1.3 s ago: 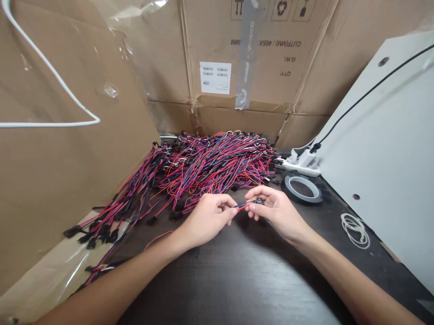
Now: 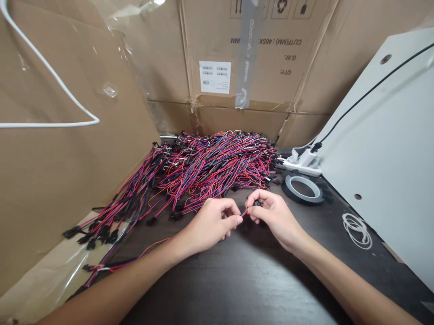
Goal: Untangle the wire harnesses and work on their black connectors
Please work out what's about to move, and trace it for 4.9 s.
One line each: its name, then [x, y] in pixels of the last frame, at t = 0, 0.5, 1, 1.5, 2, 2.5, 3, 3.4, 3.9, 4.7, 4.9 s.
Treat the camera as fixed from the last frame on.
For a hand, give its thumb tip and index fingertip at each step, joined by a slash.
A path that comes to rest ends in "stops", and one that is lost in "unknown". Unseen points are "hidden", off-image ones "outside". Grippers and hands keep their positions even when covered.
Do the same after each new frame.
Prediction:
red and blue wire harness with black connectors: [243, 215] [244, 214] [242, 216] [237, 223] [236, 222] [241, 215] [242, 215] [242, 213] [242, 212] stops
right hand: [247, 211]/[249, 207] [247, 209]/[248, 207] [244, 213]/[246, 209] [245, 215]/[245, 212] [244, 209]/[245, 204] [243, 209]/[244, 208] [249, 207]/[251, 206] [255, 200]/[257, 198] [252, 202]/[252, 203] [247, 201]/[251, 211] [248, 201]/[253, 209]

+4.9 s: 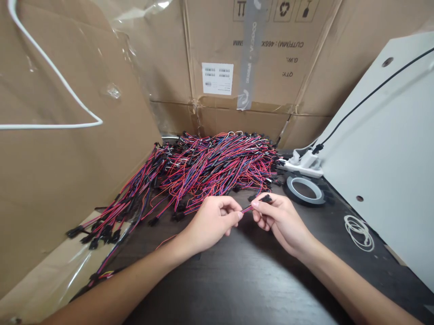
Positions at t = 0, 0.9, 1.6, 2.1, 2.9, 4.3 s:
red and blue wire harness with black connectors: [245, 209] [244, 214] [246, 227] stops
left hand: [243, 214]/[242, 217] [244, 216]/[241, 219] [242, 228]/[243, 232] [243, 225]/[238, 228] [242, 225]/[242, 232] [246, 229]/[240, 233]
right hand: [251, 202]/[256, 210] [249, 211]/[251, 211] [251, 226]/[252, 231] [258, 219]/[261, 225] [254, 224]/[254, 228] [259, 218]/[261, 225]

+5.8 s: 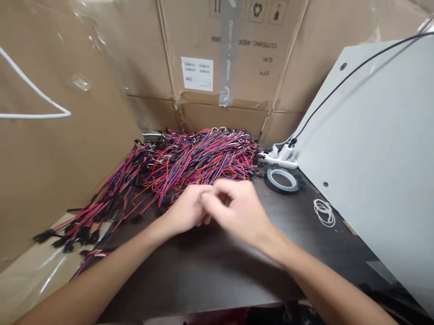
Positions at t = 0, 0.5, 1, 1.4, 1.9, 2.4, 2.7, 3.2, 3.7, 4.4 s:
red and blue wire harness with black connectors: [202, 200] [214, 196] [216, 195] [214, 196] [210, 199] [213, 198] [213, 196] stops
left hand: [218, 202]/[217, 208] [216, 198]/[214, 201] [215, 195]/[212, 201] [210, 199]/[211, 201] [210, 201]/[208, 202] [214, 200]/[210, 203] [212, 197]/[213, 203] [210, 194]/[213, 199] [211, 195]/[217, 202] [211, 194]/[215, 204]
right hand: [206, 229]/[207, 241] [215, 195]/[214, 198] [216, 193]/[221, 196] [215, 195]/[216, 196] [213, 198]/[210, 199] [211, 197]/[213, 198] [213, 196]/[212, 196] [213, 192]/[213, 194] [213, 193]/[216, 196] [217, 192]/[217, 192]

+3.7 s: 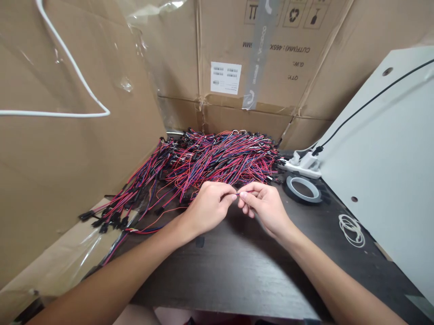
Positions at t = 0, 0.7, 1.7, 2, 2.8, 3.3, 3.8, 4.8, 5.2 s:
red and blue wire harness with black connectors: [238, 194] [238, 193] [239, 194] [238, 197] [238, 202] stops
left hand: [234, 195]/[239, 203] [235, 194]/[238, 204] [235, 195]/[238, 201] [236, 196]/[239, 202] [235, 203]/[240, 207] [236, 203]/[237, 209] [235, 203]/[231, 211] stops
right hand: [237, 193]/[238, 197] [242, 193]/[240, 192] [240, 197]/[236, 203] [241, 198]/[237, 203] [244, 204]/[243, 209] [246, 206]/[247, 212] [243, 206]/[245, 211] stops

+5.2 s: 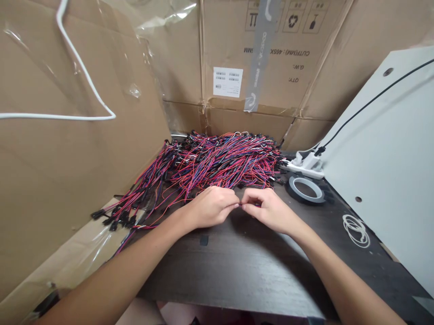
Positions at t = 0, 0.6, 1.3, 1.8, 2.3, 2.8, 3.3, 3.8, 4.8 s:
right hand: [245, 206]/[246, 211] [245, 207]/[247, 211] [246, 206]/[245, 211] [305, 175]/[291, 172] [304, 174]/[289, 175] [301, 174]/[297, 176] [306, 177]/[303, 176] [303, 177]/[302, 176] [297, 177]/[298, 177]

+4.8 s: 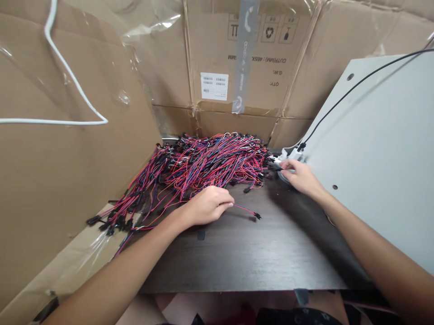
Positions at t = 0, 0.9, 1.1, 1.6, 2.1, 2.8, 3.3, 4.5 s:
small piece of black tape: [278, 168] [235, 180] [233, 181] [233, 184] [233, 184] [234, 183] [235, 181] [244, 178]
right hand: [282, 172]/[283, 171] [239, 198]/[237, 183] [240, 200]/[237, 184] [242, 203]/[236, 187] [242, 203]/[236, 187] [242, 202]/[237, 186] [242, 200]/[237, 185] [246, 188]/[245, 180]

